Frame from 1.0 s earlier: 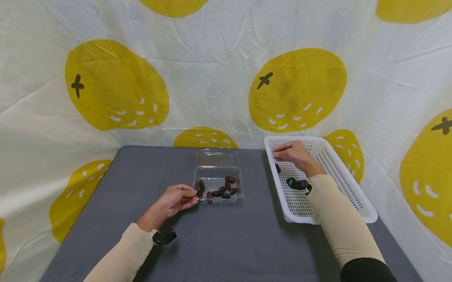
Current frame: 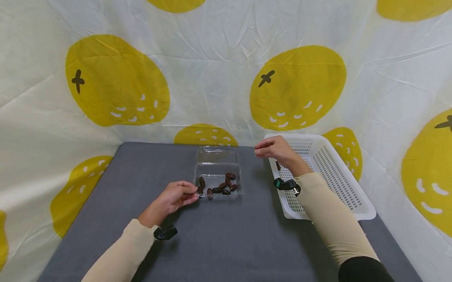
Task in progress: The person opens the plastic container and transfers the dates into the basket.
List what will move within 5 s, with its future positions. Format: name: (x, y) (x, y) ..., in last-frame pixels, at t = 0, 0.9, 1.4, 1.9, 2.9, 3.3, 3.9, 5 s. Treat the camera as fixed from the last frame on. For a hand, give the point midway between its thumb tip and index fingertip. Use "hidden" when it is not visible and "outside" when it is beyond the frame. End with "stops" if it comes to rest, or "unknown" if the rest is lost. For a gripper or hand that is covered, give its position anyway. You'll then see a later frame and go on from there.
small dark date: (217, 190) (217, 190) (217, 190) (217, 190) (215, 189) (216, 189) (216, 188) (218, 175)
right hand: (260, 149) (237, 161) (228, 169) (219, 179) (220, 189) (222, 189) (220, 189) (221, 178)

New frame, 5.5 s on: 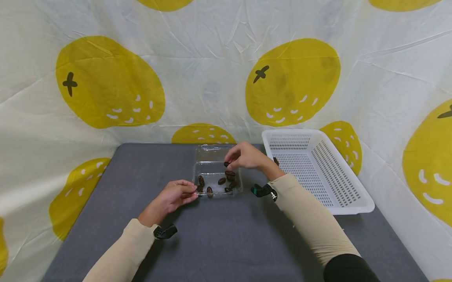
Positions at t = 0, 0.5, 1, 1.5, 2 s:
small dark date: (227, 164) (238, 160) (248, 155) (258, 152) (267, 150)
right hand: (231, 166) (243, 162) (252, 157) (263, 155) (271, 152)

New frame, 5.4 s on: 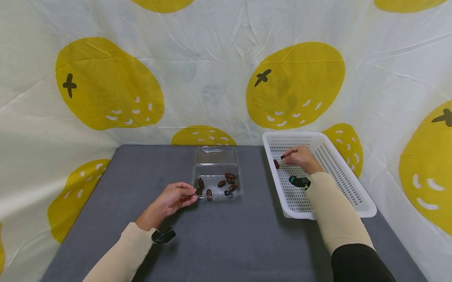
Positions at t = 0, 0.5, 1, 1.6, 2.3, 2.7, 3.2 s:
right hand: (288, 159) (289, 161) (290, 161) (290, 161) (286, 154) (279, 150) (265, 147)

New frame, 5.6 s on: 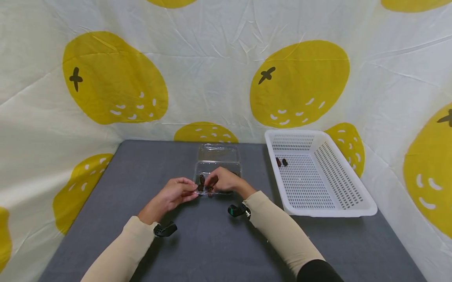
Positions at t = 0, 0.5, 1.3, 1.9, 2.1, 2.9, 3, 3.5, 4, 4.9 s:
reddish-brown date: (210, 192) (211, 190) (210, 179) (215, 169) (219, 165) (239, 156) (242, 156) (255, 150) (268, 149) (282, 150)
right hand: (214, 190) (214, 193) (212, 181) (218, 169) (222, 166) (243, 157) (246, 156) (259, 152) (272, 150) (287, 150)

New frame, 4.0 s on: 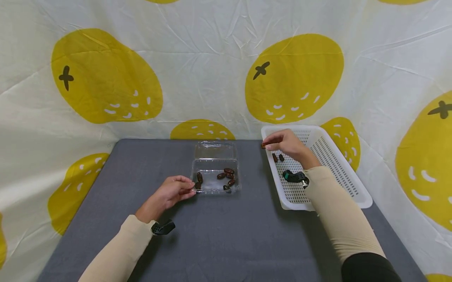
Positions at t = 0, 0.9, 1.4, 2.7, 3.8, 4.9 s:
reddish-brown date: (265, 145) (279, 145) (284, 143) (289, 145) (290, 151) (288, 158)
right hand: (269, 145) (284, 146) (289, 143) (295, 146) (296, 152) (295, 157)

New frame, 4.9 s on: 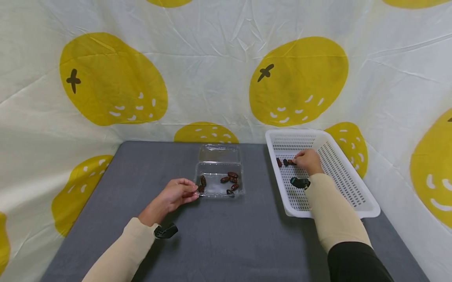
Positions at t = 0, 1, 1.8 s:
right hand: (300, 161) (281, 144) (247, 147)

